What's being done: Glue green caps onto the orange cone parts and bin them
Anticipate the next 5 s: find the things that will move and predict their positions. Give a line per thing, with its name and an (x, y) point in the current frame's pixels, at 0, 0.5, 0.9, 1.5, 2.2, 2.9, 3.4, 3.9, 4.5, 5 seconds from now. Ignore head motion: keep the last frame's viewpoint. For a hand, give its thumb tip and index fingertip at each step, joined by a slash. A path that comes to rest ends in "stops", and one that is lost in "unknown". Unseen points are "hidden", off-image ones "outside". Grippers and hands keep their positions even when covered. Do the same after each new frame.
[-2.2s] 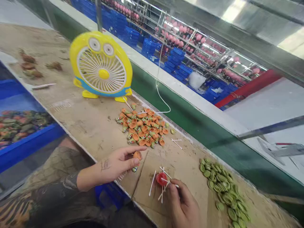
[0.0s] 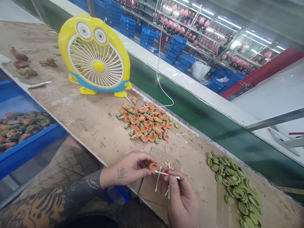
orange cone part with green face: (152, 167) (152, 166) (149, 166) (150, 169) (149, 162) (149, 162) (149, 164) (149, 161) (149, 160) (152, 185)
white cotton swab: (167, 174) (181, 179) (175, 177) (164, 176) (174, 177) (163, 171) (175, 176) (175, 177) (175, 177) hidden
green oval cap: (229, 199) (229, 199) (229, 199) (229, 199) (229, 199) (229, 199) (229, 199) hidden hidden (164, 192)
left hand: (151, 174)/(156, 165) (151, 168)/(157, 160) (148, 172)/(155, 160) (147, 177)/(157, 169) (153, 170)/(150, 161) (152, 163)/(157, 148) (151, 160)/(156, 151) (151, 158)/(155, 151) (151, 160)/(154, 148) (154, 204)/(154, 182)
right hand: (171, 177)/(167, 174) (182, 180)/(179, 179) (178, 178)/(174, 178) (167, 178)/(163, 177) (176, 177)/(172, 177) (167, 172)/(163, 171) (177, 179)/(174, 176) (227, 193)/(230, 191) (200, 189)/(203, 187) (161, 199)/(166, 185)

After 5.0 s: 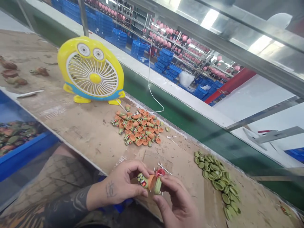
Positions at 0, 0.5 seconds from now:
orange cone part with green face: (147, 182) (142, 190)
green oval cap: (158, 186) (149, 192)
left hand: (150, 198)/(149, 179) (148, 209)/(146, 193)
right hand: (156, 195)/(159, 181) (152, 195)/(153, 186)

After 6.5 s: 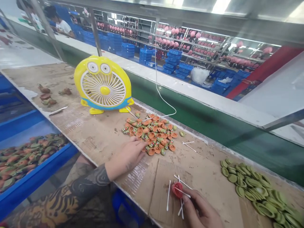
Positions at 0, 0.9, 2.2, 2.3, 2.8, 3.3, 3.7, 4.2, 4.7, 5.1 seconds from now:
white cotton swab: (183, 193) (190, 196) (186, 189) (184, 189) (173, 191) (185, 193) (184, 191) (172, 192) (181, 191) (185, 191)
orange cone part with green face: hidden (150, 170) (156, 183) (156, 182) (157, 183) (157, 182) (154, 181) (155, 184) (154, 182) (153, 172)
left hand: (145, 152)/(148, 146) (155, 173)/(154, 164) (156, 190)/(161, 182) (156, 190)/(160, 180) (156, 190)/(160, 182) (155, 186)/(162, 175) (154, 188)/(160, 172) (154, 193)/(161, 182) (157, 195)/(160, 181) (155, 179)/(157, 165)
right hand: (182, 194)/(177, 188) (194, 198)/(188, 194) (189, 190)/(185, 191) (187, 189)/(183, 190) (177, 195)/(174, 191) (188, 197)/(184, 194) (187, 191)/(183, 192) (176, 195)/(173, 192) (186, 196)/(182, 193) (187, 192)/(183, 192)

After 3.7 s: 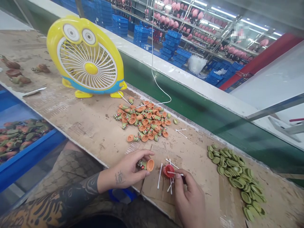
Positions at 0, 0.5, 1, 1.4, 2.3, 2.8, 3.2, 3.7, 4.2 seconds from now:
white cotton swab: (175, 173) (164, 175) (172, 174) (176, 173) (162, 172) (171, 179) (174, 171) stops
orange cone part with green face: (147, 165) (148, 168) (147, 167) (147, 158) (149, 163) stops
left hand: (147, 171)/(153, 157) (147, 176)/(154, 166) (149, 178)/(152, 165) (148, 164)/(150, 151) (148, 169)/(152, 153) (149, 164)/(153, 154) (147, 162)/(151, 151) stops
right hand: (178, 173)/(173, 174) (168, 177)/(165, 175) (177, 177)/(173, 175) (177, 174)/(173, 174) (167, 175)/(163, 173) (177, 182)/(173, 180) (215, 181)/(217, 179) (236, 200)/(241, 206) (208, 190)/(207, 180)

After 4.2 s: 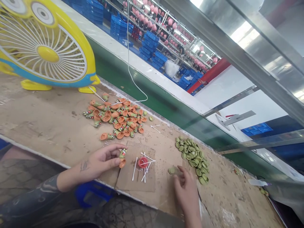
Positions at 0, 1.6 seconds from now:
orange cone part with green face: (122, 158) (118, 189)
green oval cap: (171, 170) (126, 187)
left hand: (122, 158)/(126, 148) (124, 197)/(122, 188)
right hand: (175, 173)/(174, 166) (129, 190)/(127, 183)

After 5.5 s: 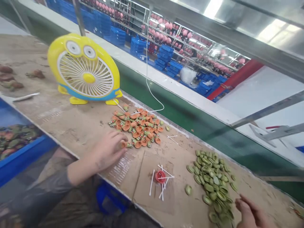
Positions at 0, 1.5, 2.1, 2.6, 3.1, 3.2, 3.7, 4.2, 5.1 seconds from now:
white cotton swab: (165, 178) (161, 181) (165, 179) (166, 177) (158, 179) (155, 179) (170, 177) (168, 178) (167, 178)
orange cone part with green face: (126, 144) (141, 176) (142, 176) (142, 173) (143, 174) (143, 174) (143, 171) (140, 172) (140, 173)
left hand: (125, 146)/(122, 142) (144, 183)/(143, 172) (142, 184)/(146, 174) (143, 182)/(146, 171) (144, 183)/(147, 171) (145, 183)/(147, 171) (142, 175)/(147, 166) (140, 182)/(143, 171) (141, 183)/(144, 171)
right hand: (241, 198)/(238, 193) (165, 183)/(161, 181) (168, 180)/(164, 180) (168, 176)/(164, 179) (161, 180)/(157, 180) (158, 178)/(154, 180) (171, 177)/(167, 178) (170, 177)/(167, 179) (169, 179)/(165, 179)

